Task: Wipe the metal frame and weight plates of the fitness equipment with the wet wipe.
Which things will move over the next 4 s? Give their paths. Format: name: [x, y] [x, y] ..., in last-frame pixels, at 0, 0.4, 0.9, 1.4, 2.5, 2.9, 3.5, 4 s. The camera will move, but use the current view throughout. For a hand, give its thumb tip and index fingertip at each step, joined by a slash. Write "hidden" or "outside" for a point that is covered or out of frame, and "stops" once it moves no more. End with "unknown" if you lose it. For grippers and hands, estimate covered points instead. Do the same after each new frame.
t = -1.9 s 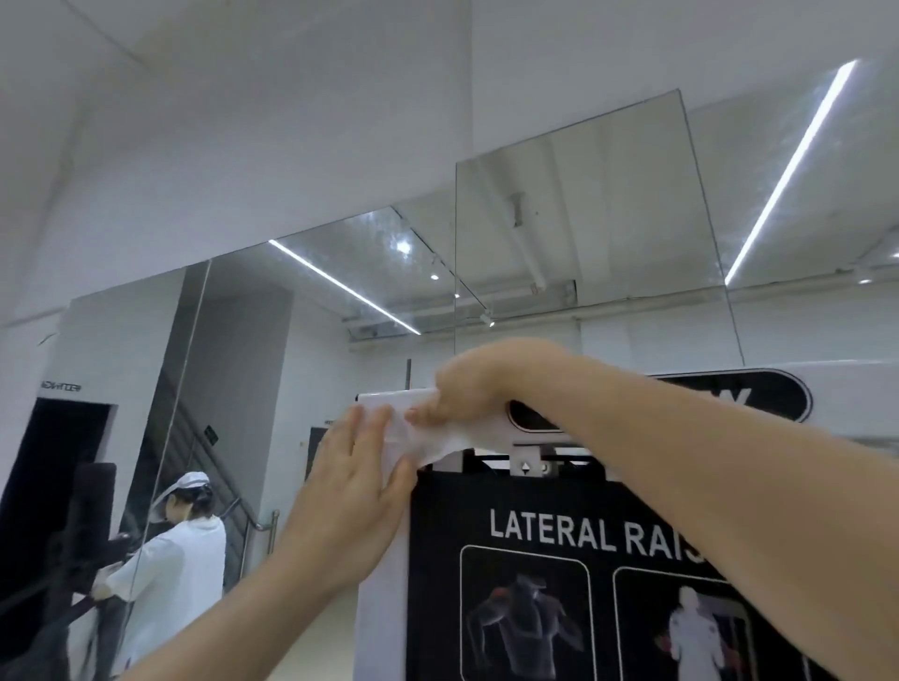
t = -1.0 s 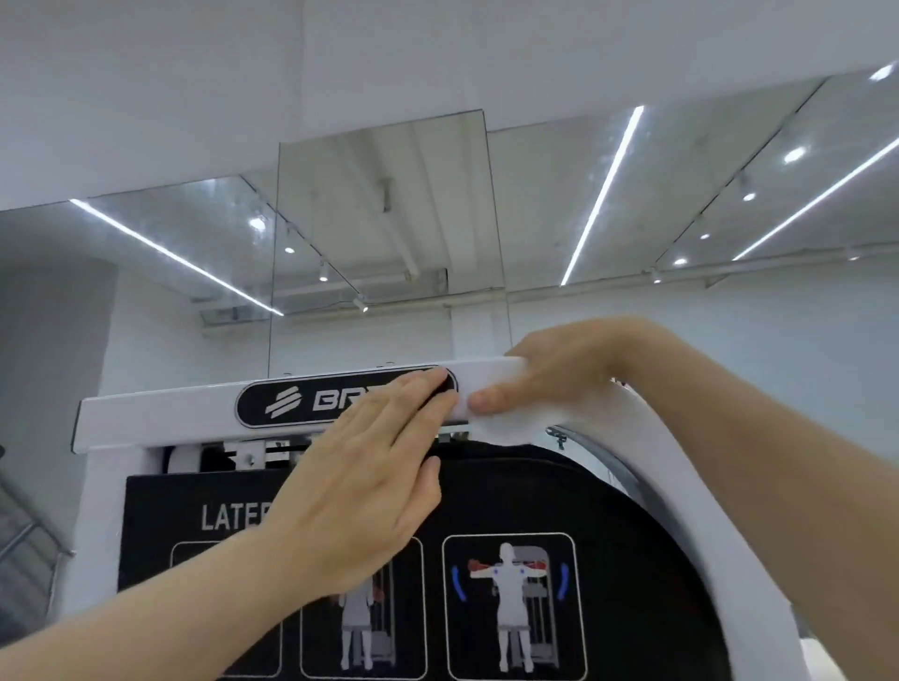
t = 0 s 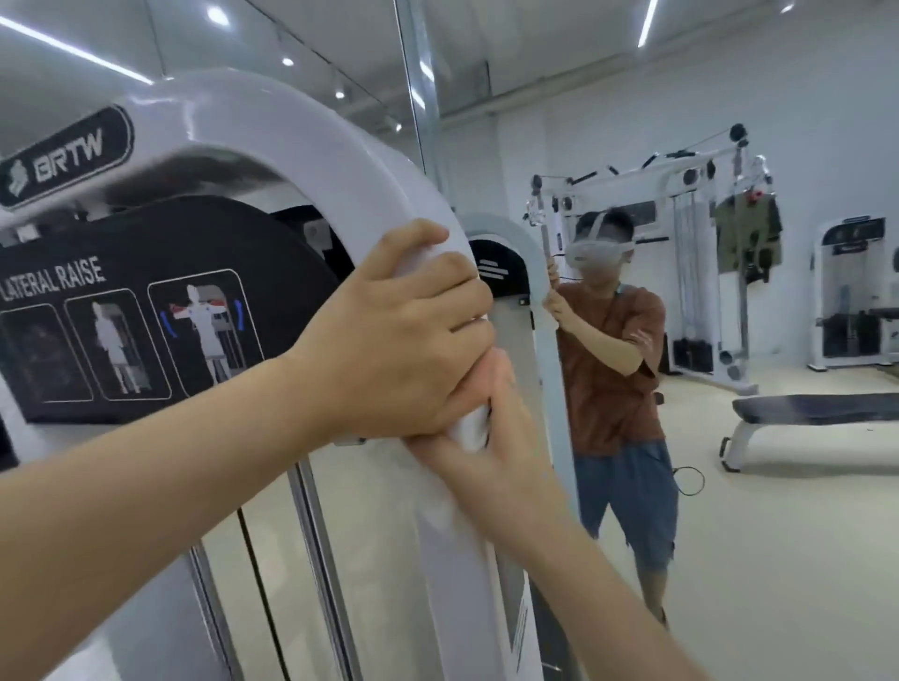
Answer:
white wet wipe: [471, 428] hidden hidden hidden hidden hidden [244, 389] [311, 284]
left hand: [486, 326]/[452, 329] [501, 337]/[462, 341] [521, 580]/[507, 579] [508, 471]/[499, 404] [471, 391]/[438, 387] [456, 380]/[395, 395] [435, 401]/[375, 399] [437, 370]/[386, 386]
right hand: [399, 437]/[456, 357] [437, 585]/[497, 462] [462, 610]/[497, 503] [520, 519]/[469, 496] unknown

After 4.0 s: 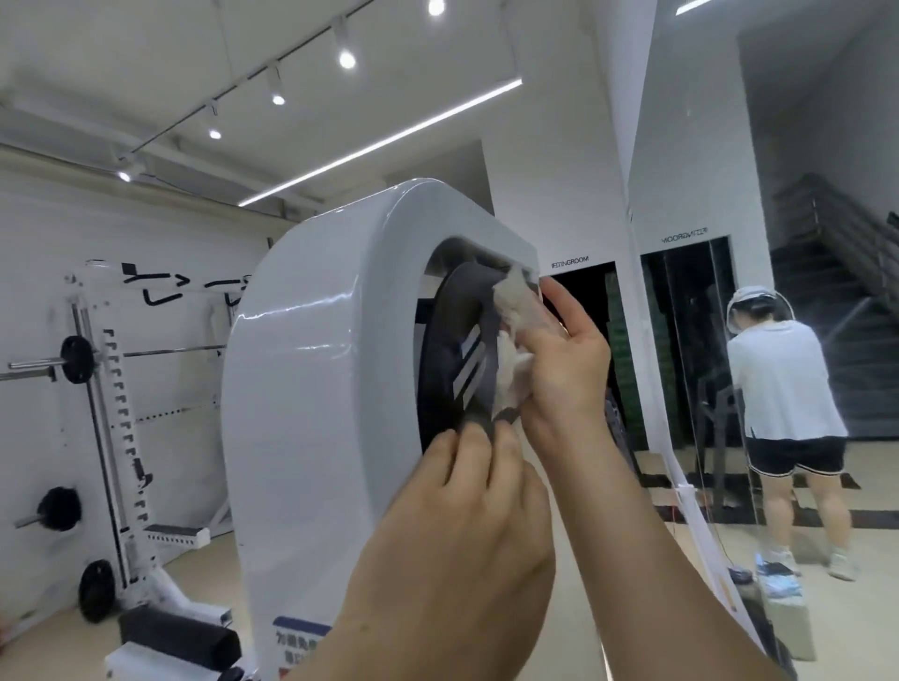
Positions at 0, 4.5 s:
white wet wipe: [514, 337] outside
left hand: [497, 529]/[476, 500] outside
right hand: [509, 316]/[528, 277] outside/[552, 658]

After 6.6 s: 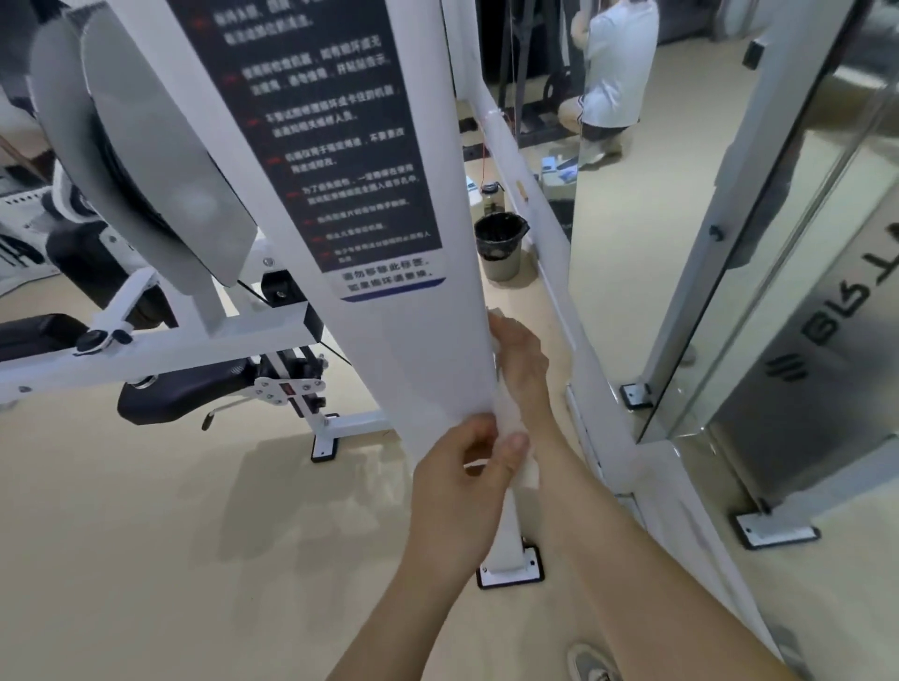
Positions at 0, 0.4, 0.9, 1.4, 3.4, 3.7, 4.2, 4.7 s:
white wet wipe: [514, 428] [552, 483] [588, 423] [577, 439] [521, 426] [502, 431] [500, 448] [507, 470]
left hand: [521, 427]/[526, 429] [532, 361]/[530, 405] [549, 363]/[557, 402] [535, 398]/[517, 462] [488, 457]/[510, 424] [476, 474]/[487, 447] [494, 490]/[500, 465] [507, 490]/[516, 461]
right hand: [489, 317]/[483, 333] [577, 398]/[512, 404] [632, 392]/[617, 405] [610, 427]/[622, 416] [526, 467]/[504, 418] [473, 465]/[472, 424] [471, 472]/[484, 445] [489, 503]/[498, 451]

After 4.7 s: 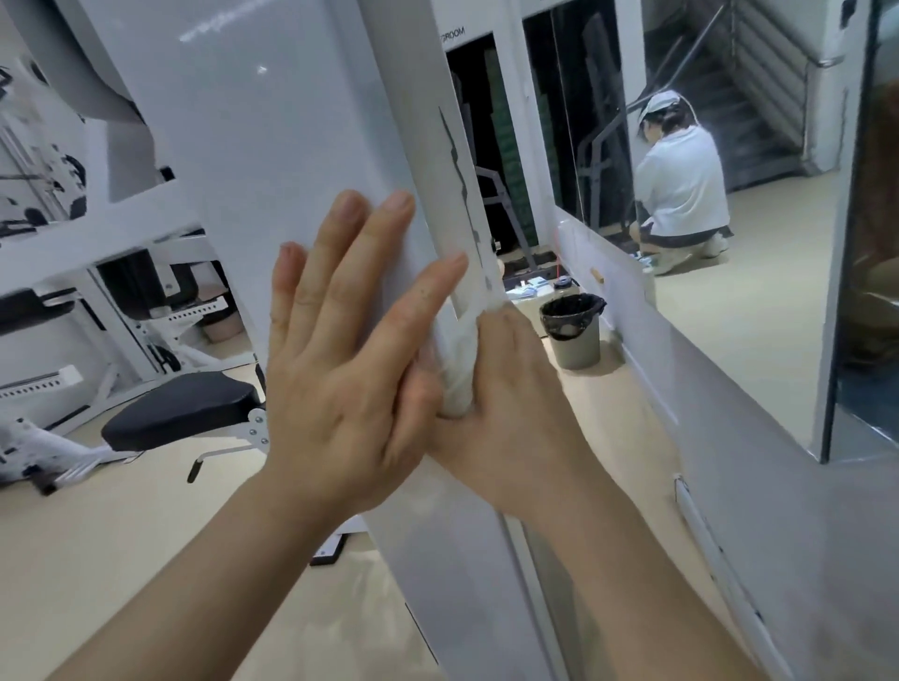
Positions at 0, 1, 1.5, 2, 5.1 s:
white wet wipe: [461, 358] [491, 352] [518, 437] [531, 472] hidden
left hand: [415, 315]/[443, 244] [490, 432]/[504, 351] [489, 481]/[482, 455] [451, 549]/[490, 511] unknown
right hand: [395, 401]/[457, 342] [453, 446]/[461, 314] [515, 506]/[486, 412] [529, 521]/[510, 464] unknown

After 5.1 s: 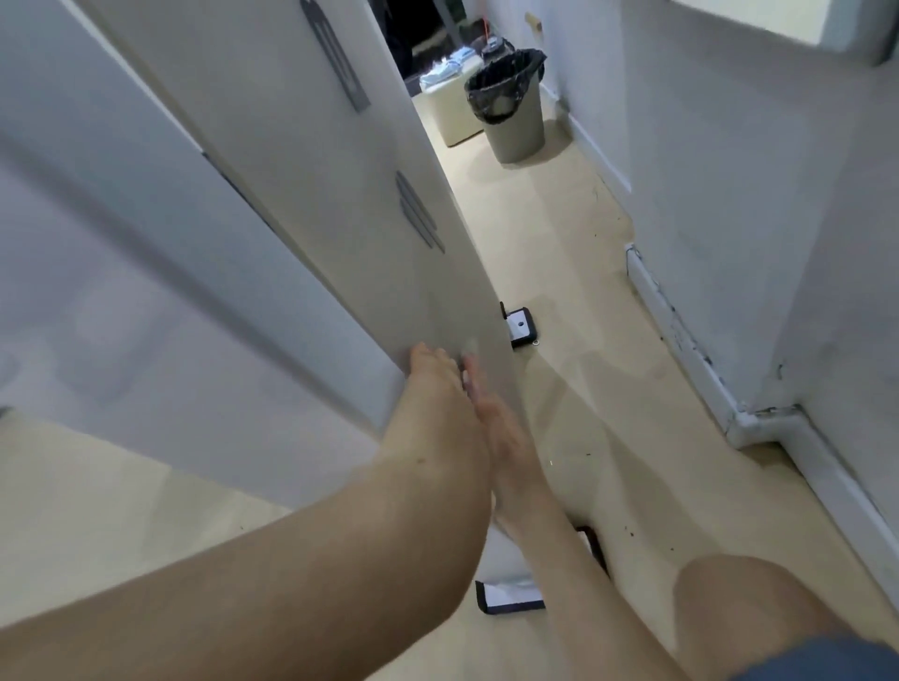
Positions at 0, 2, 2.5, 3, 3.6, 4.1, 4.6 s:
white wet wipe: hidden [556, 552] [553, 539] [572, 546] [572, 589] [479, 578] hidden

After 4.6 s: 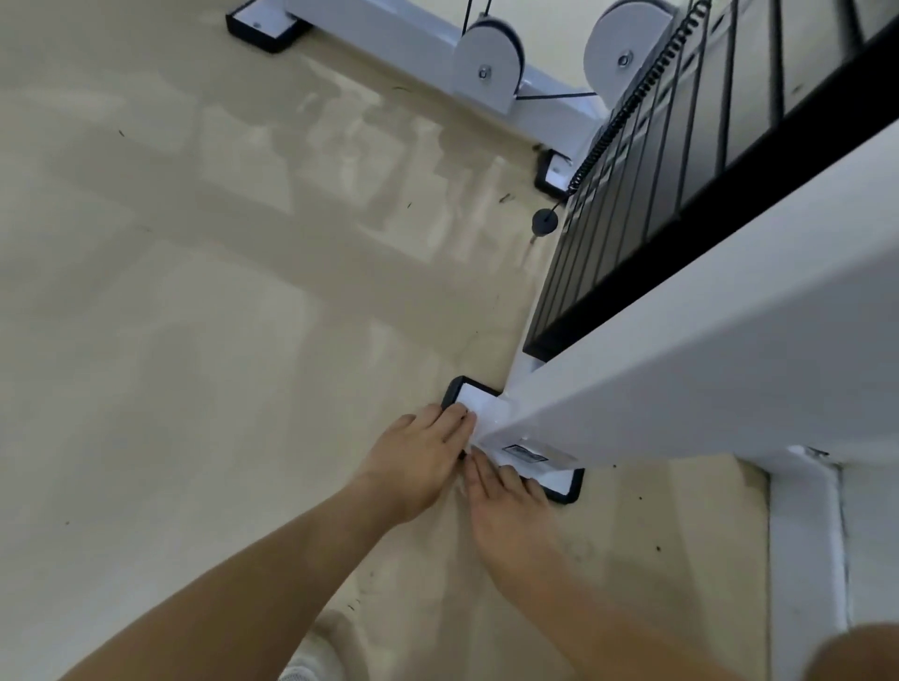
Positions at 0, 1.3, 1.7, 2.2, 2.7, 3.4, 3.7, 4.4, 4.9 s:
white wet wipe: hidden [474, 413] [456, 438] [461, 427] [511, 424] [681, 414] hidden hidden hidden
left hand: [437, 469]/[455, 434] [454, 432]/[469, 405] [449, 484]/[457, 467] [425, 506]/[443, 478] [442, 517]/[495, 454] [650, 495]/[672, 473] unknown
right hand: [479, 515]/[470, 496] [477, 497]/[463, 439] [513, 523]/[497, 460] [521, 528]/[489, 465] [499, 483]/[493, 481] [642, 428]/[653, 445] unknown

